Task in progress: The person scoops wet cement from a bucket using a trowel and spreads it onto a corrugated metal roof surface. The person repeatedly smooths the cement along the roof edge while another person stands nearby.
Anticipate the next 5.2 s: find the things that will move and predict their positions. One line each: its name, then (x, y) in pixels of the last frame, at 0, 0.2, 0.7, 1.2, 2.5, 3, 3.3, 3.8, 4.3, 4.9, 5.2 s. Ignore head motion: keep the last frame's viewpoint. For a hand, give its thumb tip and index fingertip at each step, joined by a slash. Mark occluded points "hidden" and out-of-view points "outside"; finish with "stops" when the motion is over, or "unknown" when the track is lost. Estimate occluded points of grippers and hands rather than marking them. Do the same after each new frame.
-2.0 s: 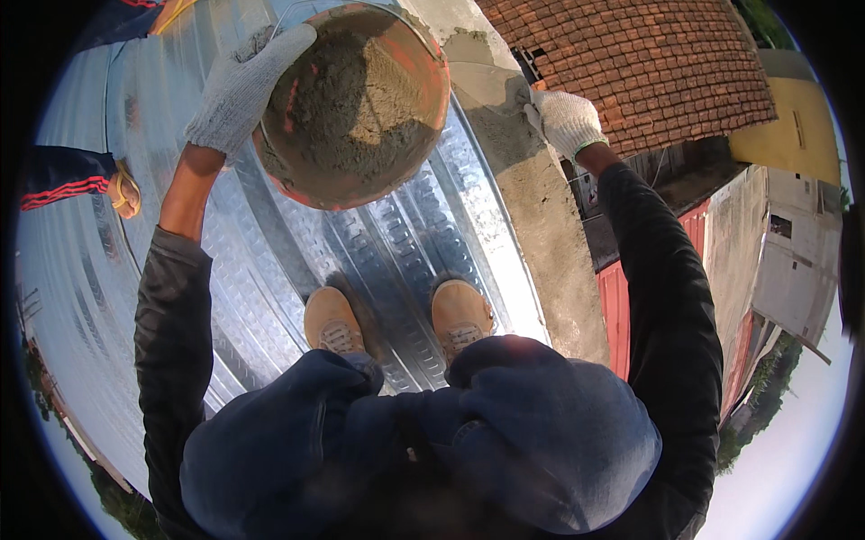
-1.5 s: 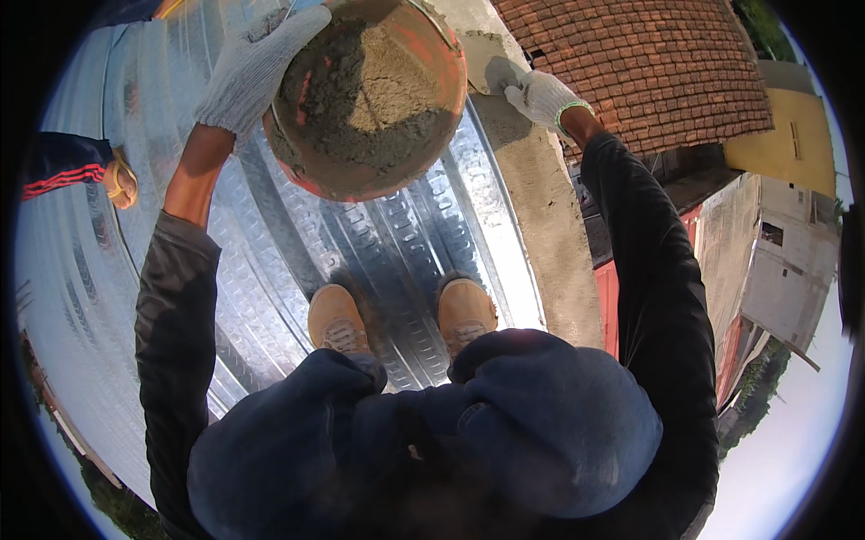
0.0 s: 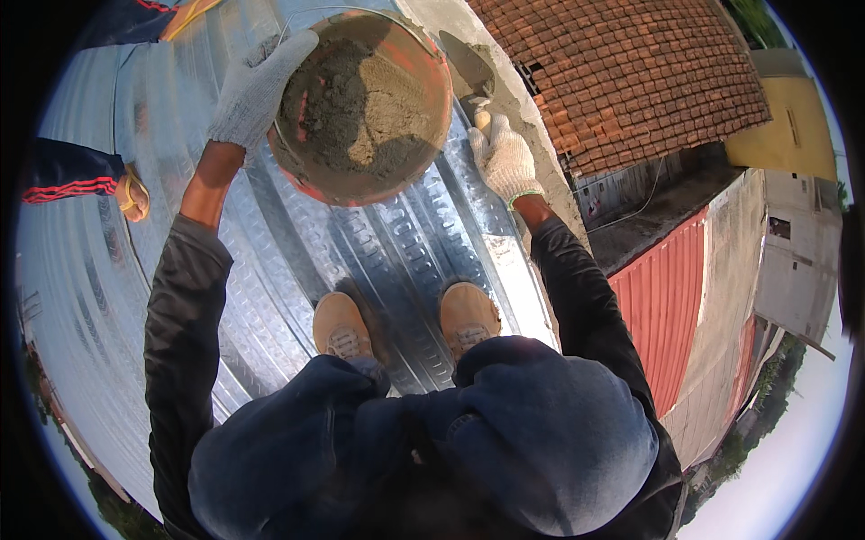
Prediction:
orange cement bucket: (359, 108) (358, 112) (358, 112) (360, 112) (358, 111) (341, 109) (342, 107) (356, 109) (364, 119) (362, 116) (382, 131)
metal trowel with wooden handle: (476, 86) (477, 78) (488, 74) (485, 81) (500, 74) (481, 89) (491, 124) (524, 162) (518, 112) (564, 263) (547, 188)
left hand: (304, 40)/(313, 44) (304, 47)/(314, 52) (300, 45)/(312, 48) (304, 45)/(313, 47) (285, 53)/(298, 44) (255, 56)/(270, 46) (265, 49)/(275, 47) (292, 53)/(301, 52) (309, 54)/(319, 53) (308, 50)/(316, 52) (345, 65)/(339, 75)
right hand: (475, 134)/(493, 123) (471, 126)/(490, 119) (473, 124)/(493, 123) (476, 126)/(496, 126) (486, 124)/(502, 119) (496, 110)/(507, 127) (505, 138)/(522, 139) (543, 186)/(554, 182) (542, 133)/(553, 135) (582, 286)/(588, 279) (570, 214)/(582, 210)

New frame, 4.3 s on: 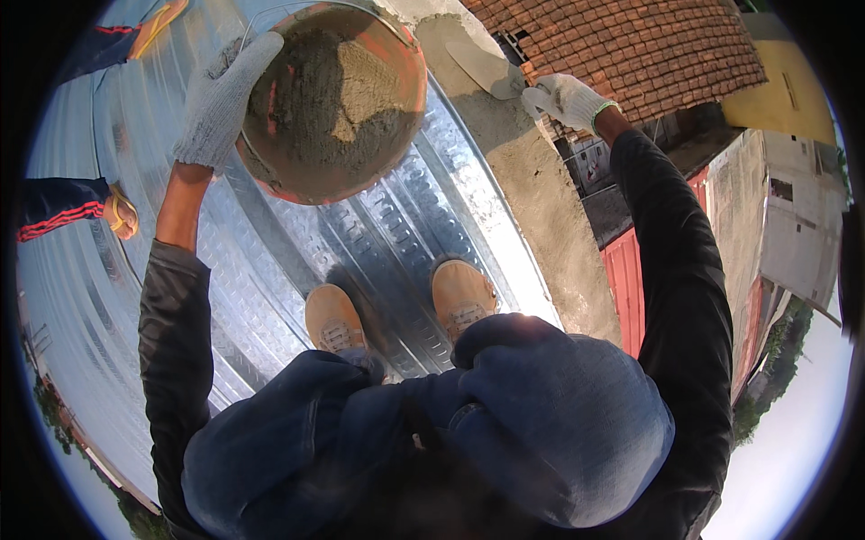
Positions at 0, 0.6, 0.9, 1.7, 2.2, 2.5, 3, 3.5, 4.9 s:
orange cement bucket: (331, 104) (329, 101) (349, 114) (380, 182) (383, 172) (354, 147) (356, 150) (346, 153) (351, 160)
metal trowel with wooden handle: (500, 78) (563, 232) (538, 155) (502, 169) (407, 217) (442, 193) (506, 47) (453, 56) (501, 124)
left hand: (263, 49)/(277, 45) (262, 46)/(275, 45) (299, 54)/(298, 65) (365, 90)/(354, 103) (364, 87)/(344, 101) (290, 72)/(296, 78) (292, 70)/(298, 72) (263, 78)/(274, 77) (281, 80)/(294, 81)
right hand: (527, 97)/(540, 99) (583, 255)/(589, 247) (564, 180)/(577, 175) (538, 226)/(548, 202) (439, 260)/(450, 250) (490, 251)/(483, 243) (493, 106)/(512, 82) (458, 73)/(449, 97) (506, 146)/(492, 160)

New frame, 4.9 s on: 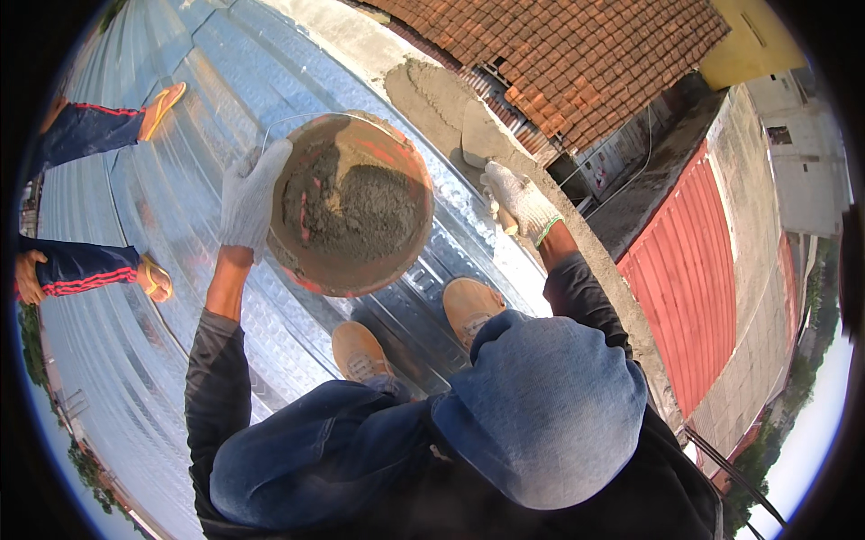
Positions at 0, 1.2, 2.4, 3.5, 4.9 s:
orange cement bucket: (350, 204) (339, 209) stops
metal trowel with wooden handle: (480, 148) (494, 132) (426, 97) (416, 86) (437, 74)
left hand: (281, 146)/(292, 146) (258, 164)/(268, 165) (247, 174)/(256, 192) (249, 175)/(262, 184) (251, 182)/(261, 177)
right hand: (487, 167)/(480, 183) (486, 154)/(480, 169) (428, 111)/(426, 128) (427, 89)/(448, 98) (457, 78)/(478, 83)

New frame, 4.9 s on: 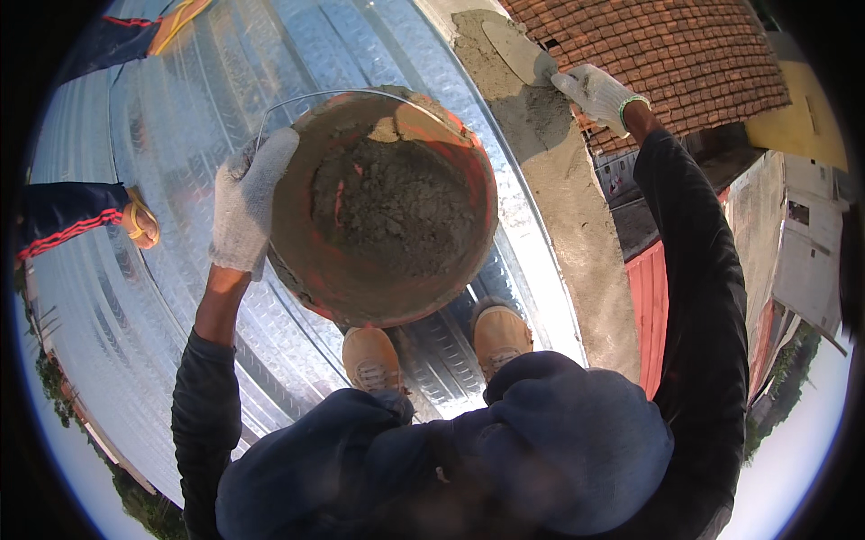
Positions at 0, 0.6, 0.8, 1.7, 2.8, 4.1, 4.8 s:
orange cement bucket: (383, 208) (388, 203) (391, 207) (415, 214) (417, 210) stops
metal trowel with wooden handle: (530, 62) (529, 61) (505, 40) (586, 251) (587, 232) (606, 233) (577, 148)
left hand: (280, 150)/(292, 140) (290, 140)/(301, 123) (281, 149)/(288, 139) (331, 123)/(344, 119) (340, 110)/(347, 109) (335, 106)/(346, 101) (332, 110)/(341, 100)
right hand: (554, 78)/(569, 88) (554, 79)/(567, 77) (529, 49)/(547, 63) (610, 275)/(618, 271) (614, 256)/(625, 255) (627, 258)/(634, 260) (607, 168)/(616, 162)

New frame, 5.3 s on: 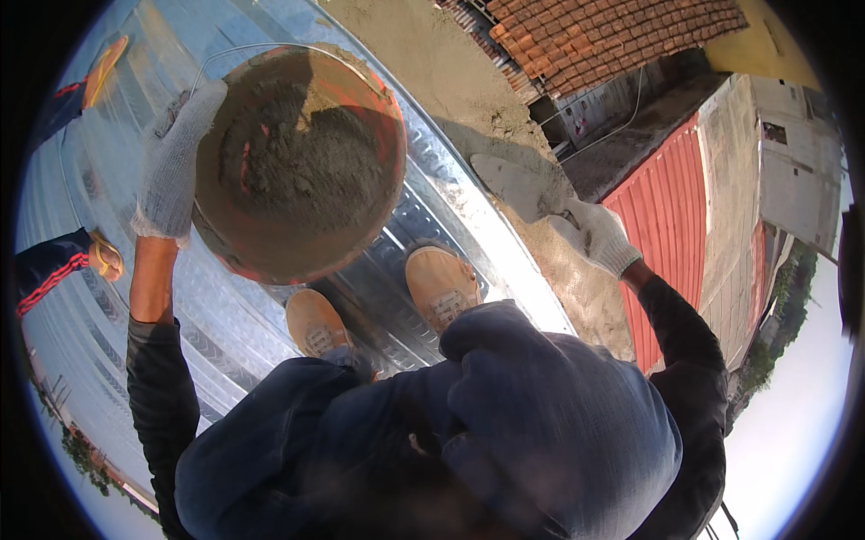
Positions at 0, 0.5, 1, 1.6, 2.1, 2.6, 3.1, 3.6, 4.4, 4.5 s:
metal trowel with wooden handle: (530, 194) (505, 132) (527, 116) (506, 109) (500, 114) (519, 106) (512, 106) (510, 130) (523, 136) (514, 129)
left hand: (203, 103)/(216, 91) (219, 93)/(229, 91) (222, 93)/(233, 88) (216, 91)/(227, 84) (218, 85)/(230, 81) (213, 96)/(223, 84) (206, 94)/(218, 85) (216, 90)/(231, 79) (214, 94)/(227, 84) (209, 96)/(222, 85)
right hand: (555, 222)/(563, 217) (517, 193)/(530, 175) (513, 181)/(532, 169) (498, 174)/(518, 166) (500, 175)/(518, 169) (501, 168)/(524, 166) (498, 168)/(520, 165) (505, 187)/(527, 188) stops

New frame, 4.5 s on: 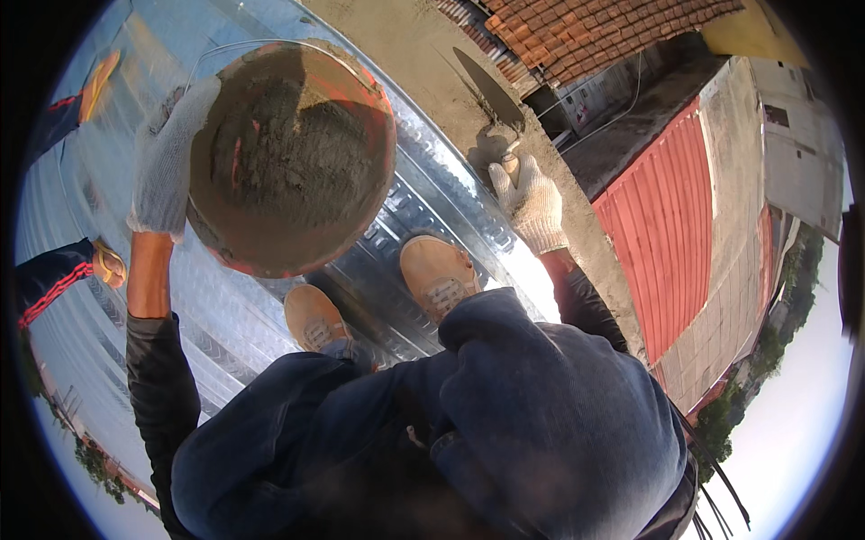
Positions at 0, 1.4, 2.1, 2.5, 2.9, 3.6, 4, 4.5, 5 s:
orange cement bucket: (291, 159) (288, 154) (290, 152) (280, 153) (270, 154) (289, 150) (292, 155) (284, 156) (299, 174)
metal trowel with wooden handle: (504, 108) (532, 138) (551, 170) (516, 153) (468, 106) (555, 198) (536, 91) (571, 136) (372, 159)
left hand: (195, 99)/(208, 87) (192, 100)/(204, 86) (180, 105)/(195, 90) (174, 107)/(186, 91) (166, 117)/(181, 101) (188, 101)/(202, 89) (205, 100)/(219, 88) (200, 97)/(219, 84) (263, 104)/(266, 107)
right hand: (495, 168)/(519, 169) (544, 177)/(551, 190) (550, 209)/(557, 220) (510, 179)/(493, 197) (458, 128)/(450, 151) (547, 225)/(550, 234) (554, 141)/(565, 129) (574, 199)/(581, 180) (420, 186)/(442, 166)

